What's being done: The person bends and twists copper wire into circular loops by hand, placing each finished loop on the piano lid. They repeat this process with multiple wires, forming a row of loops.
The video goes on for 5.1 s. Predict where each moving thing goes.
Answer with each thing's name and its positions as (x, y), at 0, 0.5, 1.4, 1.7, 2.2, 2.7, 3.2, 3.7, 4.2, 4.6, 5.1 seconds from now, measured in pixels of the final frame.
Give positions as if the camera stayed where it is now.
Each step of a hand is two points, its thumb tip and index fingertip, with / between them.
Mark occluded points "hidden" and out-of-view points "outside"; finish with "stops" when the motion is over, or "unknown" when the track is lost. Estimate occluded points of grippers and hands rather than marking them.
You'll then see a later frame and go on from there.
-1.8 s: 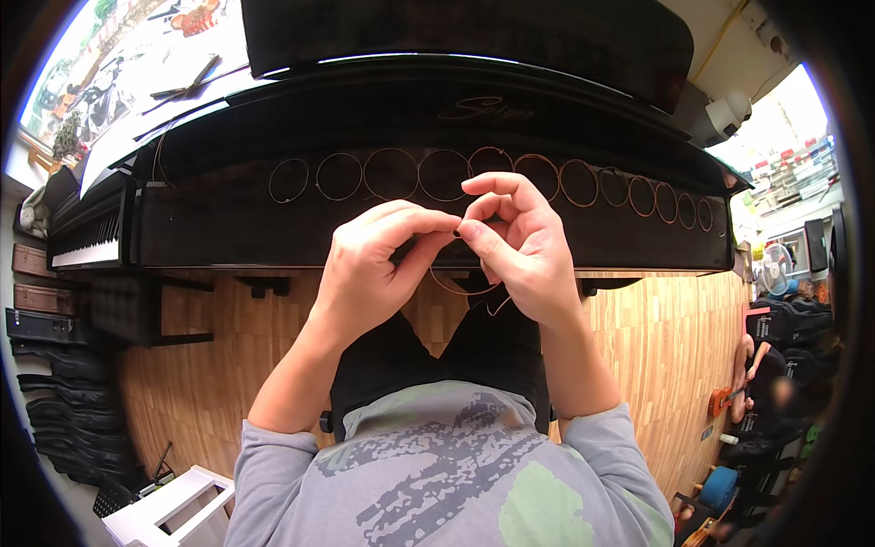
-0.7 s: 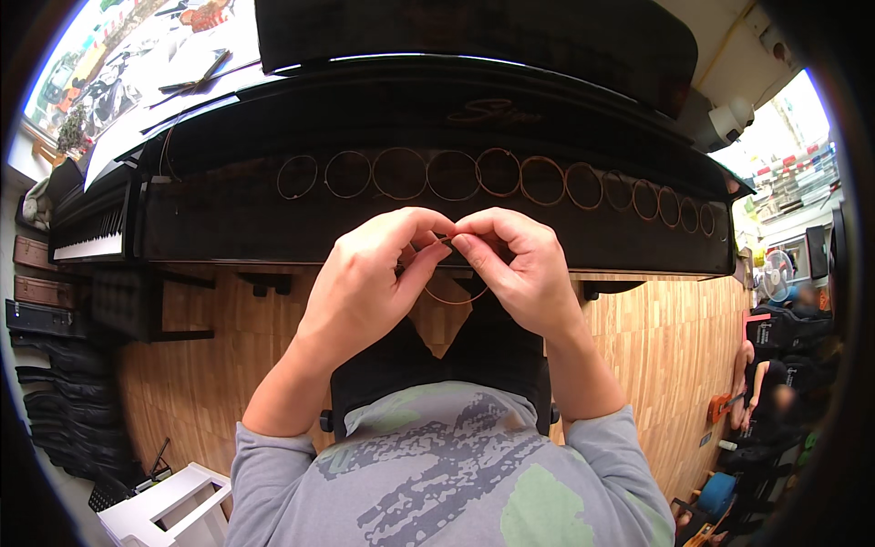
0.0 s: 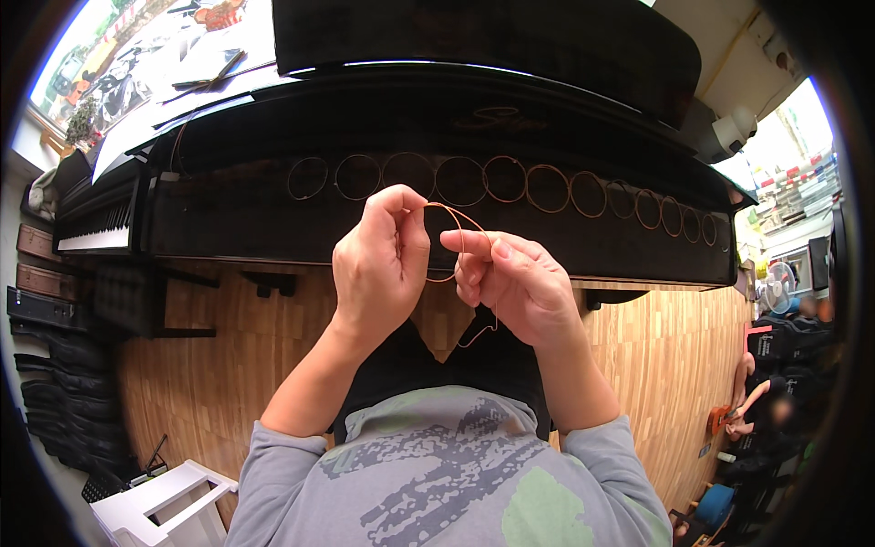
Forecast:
copper wire string with ball end: (440, 242) (442, 244) (454, 237) (453, 241) (424, 231) (426, 257) (416, 247) (406, 270) (418, 268) (408, 263) (434, 306)
left hand: (415, 212)/(414, 201) (421, 214)/(416, 204) (473, 278)/(468, 253) (478, 286)/(476, 262) (434, 257)/(441, 247) (398, 298)/(412, 308) (368, 266)/(383, 269) (350, 254)/(363, 264) (376, 255)/(395, 264) (360, 246)/(385, 247) (401, 301)/(414, 310)
right hand: (500, 242)/(450, 236) (468, 264)/(453, 256) (484, 246)/(476, 236) (473, 247)/(469, 240) (462, 281)/(463, 245) (444, 273)/(432, 266) (468, 266)/(476, 268) (496, 230)/(502, 236) (470, 265)/(477, 250) (417, 389)/(421, 365) (465, 298)/(466, 301)

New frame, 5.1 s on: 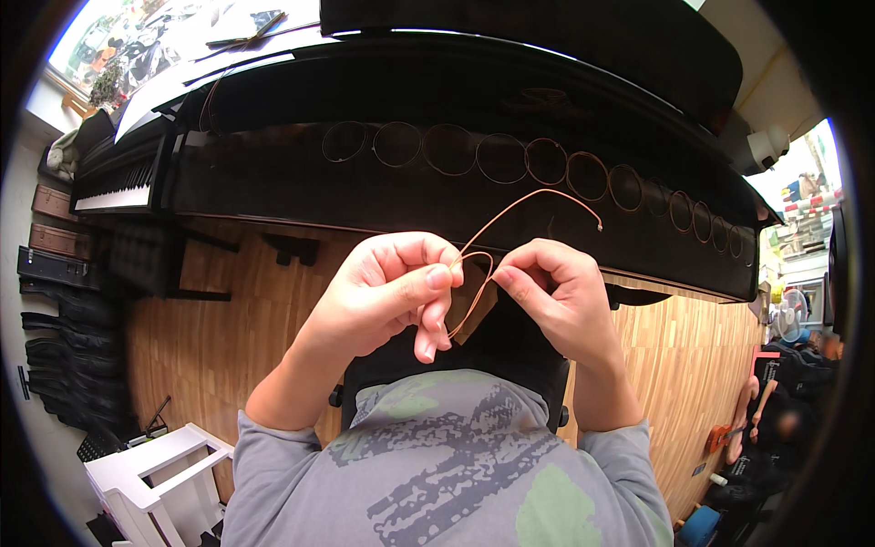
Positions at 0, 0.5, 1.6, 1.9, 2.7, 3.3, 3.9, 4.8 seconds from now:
copper wire string with ball end: (472, 276) (487, 266) (481, 243) (461, 248) (478, 242) (478, 245) (451, 217) (472, 244)
left hand: (441, 265)/(452, 277) (483, 303)/(483, 295) (481, 277)/(486, 261) (461, 267)/(471, 250) (442, 242)/(459, 245) (454, 241)/(472, 246) (414, 196)/(423, 201) (452, 215)/(461, 224)
right hand: (503, 272)/(503, 276) (510, 261)/(490, 255) (496, 277)/(494, 248) (482, 292)/(502, 289) (500, 251)/(477, 247) (505, 223)/(487, 237) (453, 349)/(466, 326) (623, 229)/(609, 200)

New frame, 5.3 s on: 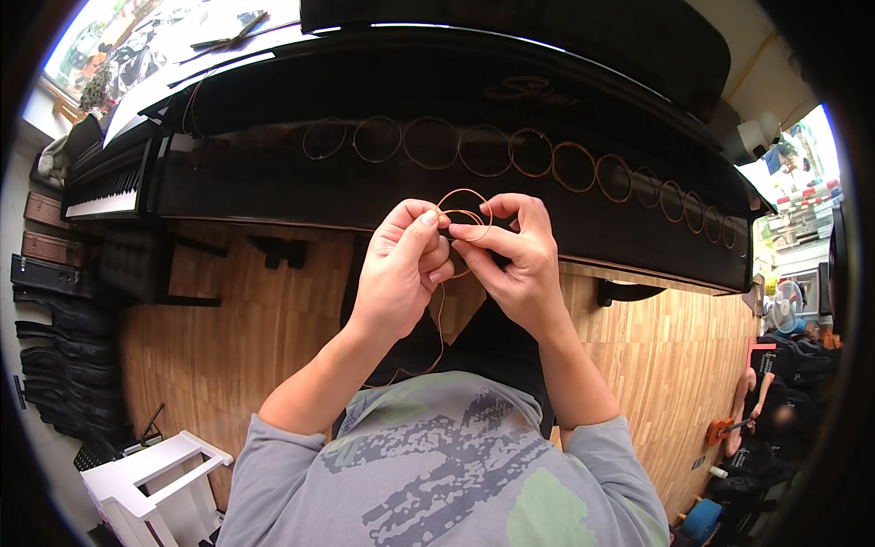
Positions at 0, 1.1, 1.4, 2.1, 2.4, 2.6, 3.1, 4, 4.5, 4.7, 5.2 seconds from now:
copper wire string with ball end: (462, 230) (419, 220) (418, 223) (441, 227) (440, 236) (429, 233) (431, 222) (441, 238) (454, 242) (442, 255) (430, 245)
left hand: (427, 213)/(437, 217) (373, 192)/(379, 202) (383, 206)/(390, 213) (406, 206)/(412, 214) (405, 207)/(414, 219) (388, 202)/(396, 213) (402, 206)/(407, 207) (399, 209)/(418, 231) (406, 222)/(428, 237) (422, 227)/(444, 230) (412, 206)/(433, 214)
right hand: (472, 244)/(463, 228) (498, 276)/(477, 269) (514, 268)/(504, 266) (461, 251)/(474, 212) (472, 258)/(457, 249) (483, 253)/(474, 250) (486, 263)/(485, 261) (462, 267)/(450, 266) (524, 225)/(516, 228) (489, 229)/(480, 234) (469, 273)/(483, 249)

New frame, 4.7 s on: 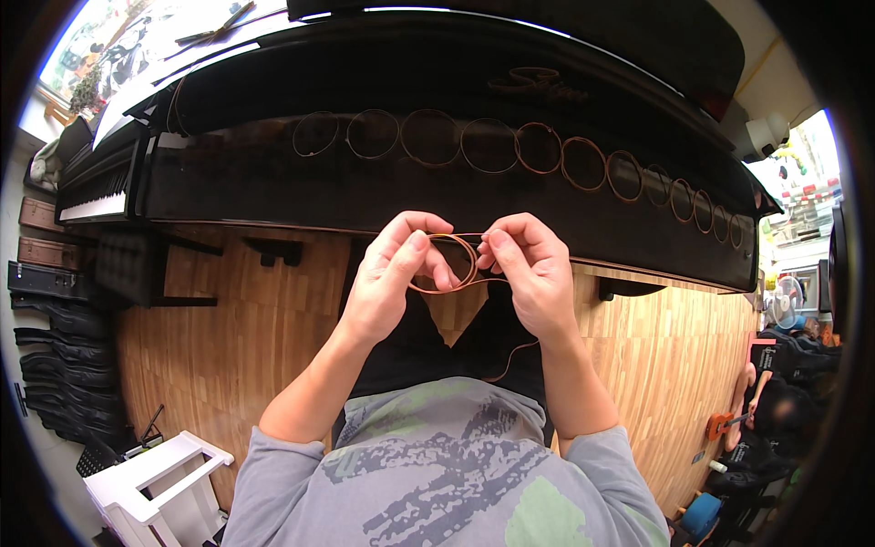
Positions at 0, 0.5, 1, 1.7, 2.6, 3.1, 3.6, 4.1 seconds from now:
copper wire string with ball end: (446, 263) (432, 252) (448, 275) (448, 275) (476, 259) (461, 263) (462, 256) (504, 223)
left hand: (423, 233)/(448, 235) (412, 209)/(435, 217) (389, 219)/(442, 243) (418, 236)/(445, 255) (444, 277)/(460, 256) (418, 237)/(449, 241) (408, 230)/(442, 231) (455, 306)/(461, 272)
right hand: (497, 233)/(486, 239) (474, 281)/(490, 255) (464, 252)/(467, 247) (467, 263)/(472, 262) (489, 264)/(461, 279) (486, 271)/(464, 284) (489, 254)/(467, 251) (542, 206)/(520, 223)

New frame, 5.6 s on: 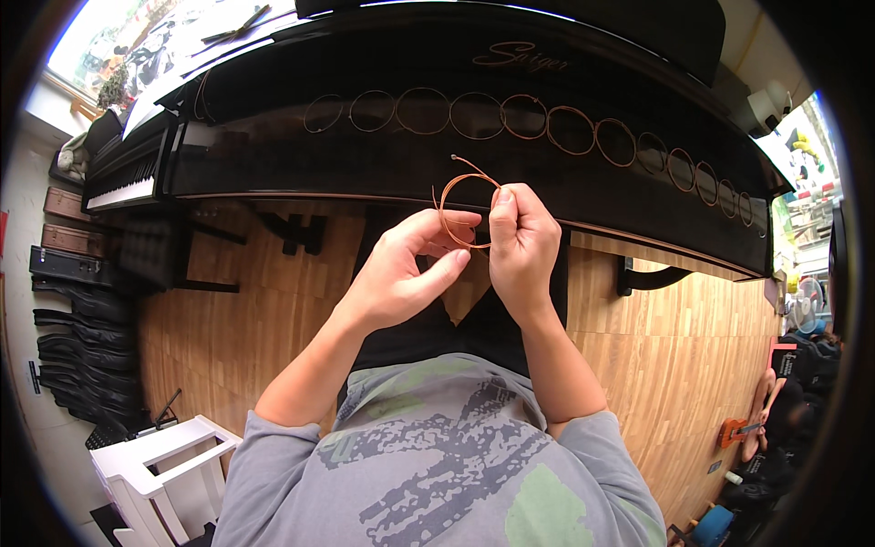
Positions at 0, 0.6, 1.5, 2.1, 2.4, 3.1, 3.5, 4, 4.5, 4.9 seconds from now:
copper wire string with ball end: (470, 211) (464, 209) (473, 193) (468, 183) (476, 182) (464, 205) (447, 220) (445, 218) (464, 204) (452, 219)
left hand: (467, 252)/(476, 219) (462, 229)/(470, 222) (360, 165)/(370, 143) (426, 225)/(433, 208) (414, 215)/(431, 212) (431, 242)/(451, 227) (414, 217)/(406, 179) (392, 200)/(383, 176) (380, 208)/(379, 183) (409, 207)/(427, 192)
right hand: (500, 192)/(495, 212) (496, 196)/(492, 209) (513, 183)/(488, 207) (510, 181)/(486, 194) (516, 182)/(499, 179) (495, 188)/(479, 190) (474, 204)/(472, 200) (472, 209)/(472, 198) (497, 193)/(488, 186) (482, 204)/(473, 197)

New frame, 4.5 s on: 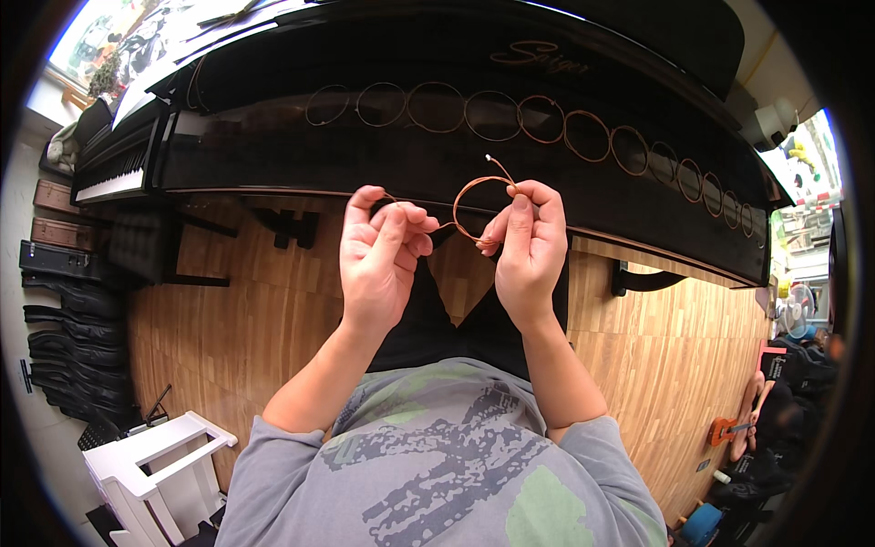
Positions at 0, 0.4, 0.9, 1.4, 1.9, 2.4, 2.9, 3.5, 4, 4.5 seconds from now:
copper wire string with ball end: (483, 211) (468, 224) (475, 216) (464, 233) (455, 224) (461, 214) (460, 216) (452, 215) (456, 210) (458, 201)
left hand: (394, 211)/(392, 184) (423, 210)/(442, 194) (434, 214)/(441, 209) (438, 239)/(458, 233) (436, 210)/(448, 189) (415, 216)/(427, 208) (361, 188)/(391, 200) (381, 197)/(416, 201) (446, 252)/(399, 180) (431, 224)/(432, 194)
right hand: (517, 200)/(507, 192) (500, 211)/(491, 203) (512, 192)/(495, 192) (482, 206)/(470, 210) (483, 205)/(471, 207) (499, 191)/(481, 199) (497, 194)/(482, 200) (492, 194)/(473, 200) (497, 191)/(479, 196) (492, 187)/(475, 192)

